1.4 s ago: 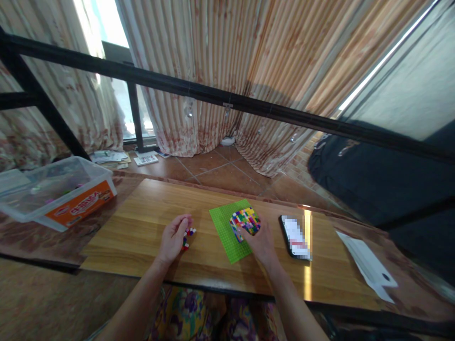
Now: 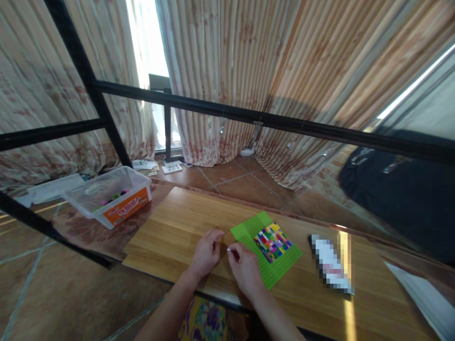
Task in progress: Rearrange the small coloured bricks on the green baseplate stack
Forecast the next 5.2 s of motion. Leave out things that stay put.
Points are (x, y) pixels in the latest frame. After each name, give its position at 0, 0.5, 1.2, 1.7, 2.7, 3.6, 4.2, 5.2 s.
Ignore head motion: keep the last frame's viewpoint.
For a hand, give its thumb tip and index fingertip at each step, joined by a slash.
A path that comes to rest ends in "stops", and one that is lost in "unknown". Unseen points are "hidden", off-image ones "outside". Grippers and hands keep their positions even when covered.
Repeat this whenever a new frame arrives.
small white brick: (228, 249) (275, 249) hidden hidden hidden hidden hidden hidden
small coloured brick: hidden hidden hidden hidden hidden (215, 239) (267, 240) hidden
left hand: (215, 245)/(225, 236) (215, 241)/(223, 235) (217, 239)/(222, 234) (218, 239)/(222, 234) (215, 236)/(220, 232) (208, 233)/(212, 225) (212, 238)/(215, 228) (215, 235)/(216, 229)
right hand: (232, 252)/(226, 252) (280, 255)/(273, 248) (273, 227)/(271, 225) (273, 227)/(272, 224) (276, 225)/(271, 222) (217, 241)/(211, 243) (268, 244)/(263, 240) (276, 229)/(276, 227)

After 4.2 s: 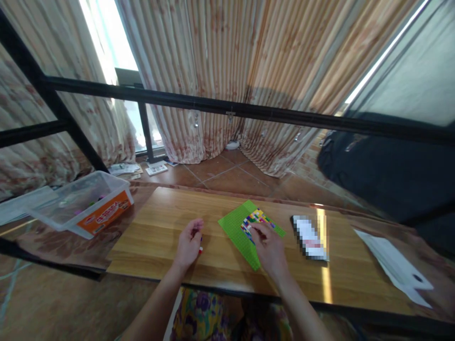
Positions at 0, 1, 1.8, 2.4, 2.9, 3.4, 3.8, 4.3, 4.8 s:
small coloured brick: hidden hidden hidden hidden hidden hidden (203, 241) (231, 239) (261, 227)
right hand: (252, 229)/(247, 227) (260, 215)/(261, 213) (256, 218)/(261, 212) (256, 244)/(257, 214) (211, 255)/(206, 252) (204, 252)/(202, 249) (206, 248)/(201, 246) (233, 244)/(228, 241) (262, 232)/(258, 228)

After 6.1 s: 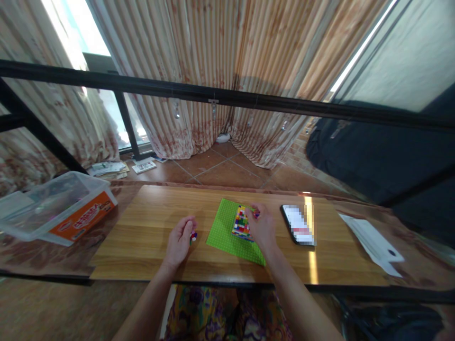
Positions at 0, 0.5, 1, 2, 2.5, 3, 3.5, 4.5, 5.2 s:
small coloured brick: hidden hidden hidden (196, 235) (214, 237) (247, 215) (243, 212) hidden hidden
left hand: (192, 222)/(195, 219) (193, 222)/(196, 219) (191, 222)/(196, 219) (193, 225)/(197, 219) (195, 226)/(196, 220) (195, 225)/(195, 219) (196, 226)/(196, 219) (195, 226)/(196, 220) (191, 247)/(190, 229)
right hand: (248, 210)/(249, 207) (242, 209)/(244, 206) (252, 206)/(250, 203) (200, 239)/(196, 237) (216, 241)/(210, 239) (250, 218)/(246, 214) (245, 213)/(242, 215) (243, 211)/(244, 216) (200, 236)/(191, 234)

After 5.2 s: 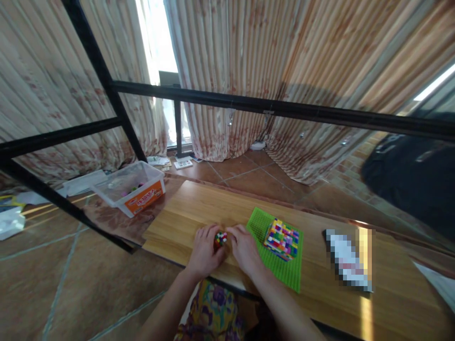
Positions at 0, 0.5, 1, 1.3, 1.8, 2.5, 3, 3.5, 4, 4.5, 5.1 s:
small pale brick: hidden (225, 235) (257, 245) (286, 238) (279, 227) (277, 227) hidden hidden hidden hidden hidden
small white brick: hidden hidden hidden hidden hidden hidden hidden hidden (226, 243) (239, 249) (283, 239)
left hand: (221, 245)/(222, 227) (224, 242)/(225, 234) (224, 242)/(223, 233) (224, 241)/(222, 233) (224, 242)/(223, 233) (224, 242)/(223, 233) (224, 243)/(223, 234) (221, 248)/(225, 236) (221, 247)/(225, 241) stops
right hand: (231, 236)/(223, 233) (228, 235)/(223, 238) (261, 250)/(251, 246) (290, 245)/(284, 240) (281, 227)/(276, 226) (279, 227)/(276, 229) (278, 227)/(275, 231) (253, 245)/(247, 243) (228, 245)/(224, 245) (241, 250)/(238, 253) (283, 242)/(280, 237)

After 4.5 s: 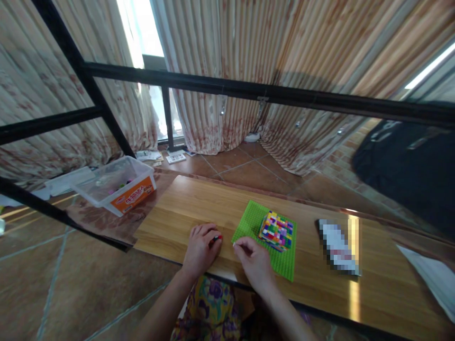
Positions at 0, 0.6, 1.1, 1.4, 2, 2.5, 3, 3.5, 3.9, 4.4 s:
small white brick: (234, 244) (278, 232) (273, 220) (272, 220) (276, 220) hidden hidden hidden hidden hidden
small red brick: hidden hidden hidden hidden hidden (219, 236) (219, 236) (219, 237) (226, 240) (267, 236)
right hand: (236, 245)/(234, 248) (278, 235)/(275, 230) (273, 222)/(271, 220) (274, 222)/(271, 220) (277, 220)/(275, 222) (276, 220)/(273, 223) (271, 226)/(267, 226) (220, 238)/(216, 239) (228, 237)/(226, 239) (270, 239)/(268, 235)

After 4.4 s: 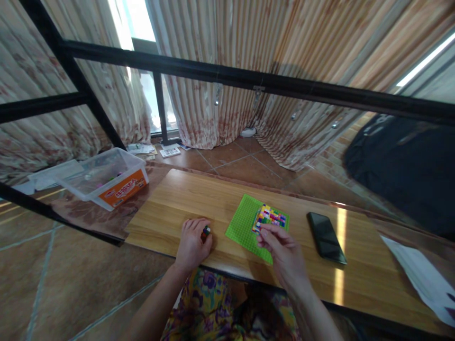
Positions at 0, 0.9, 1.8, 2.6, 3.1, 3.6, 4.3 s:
small red brick: (259, 228) (267, 219) (266, 217) hidden hidden hidden hidden
small pale brick: hidden hidden hidden hidden hidden (210, 229) (266, 225)
right hand: (263, 231)/(261, 227) (268, 221)/(265, 218) (267, 218)/(262, 215) (265, 214)/(263, 216) (263, 218)/(260, 219) (212, 230)/(209, 232) (267, 227)/(262, 225)

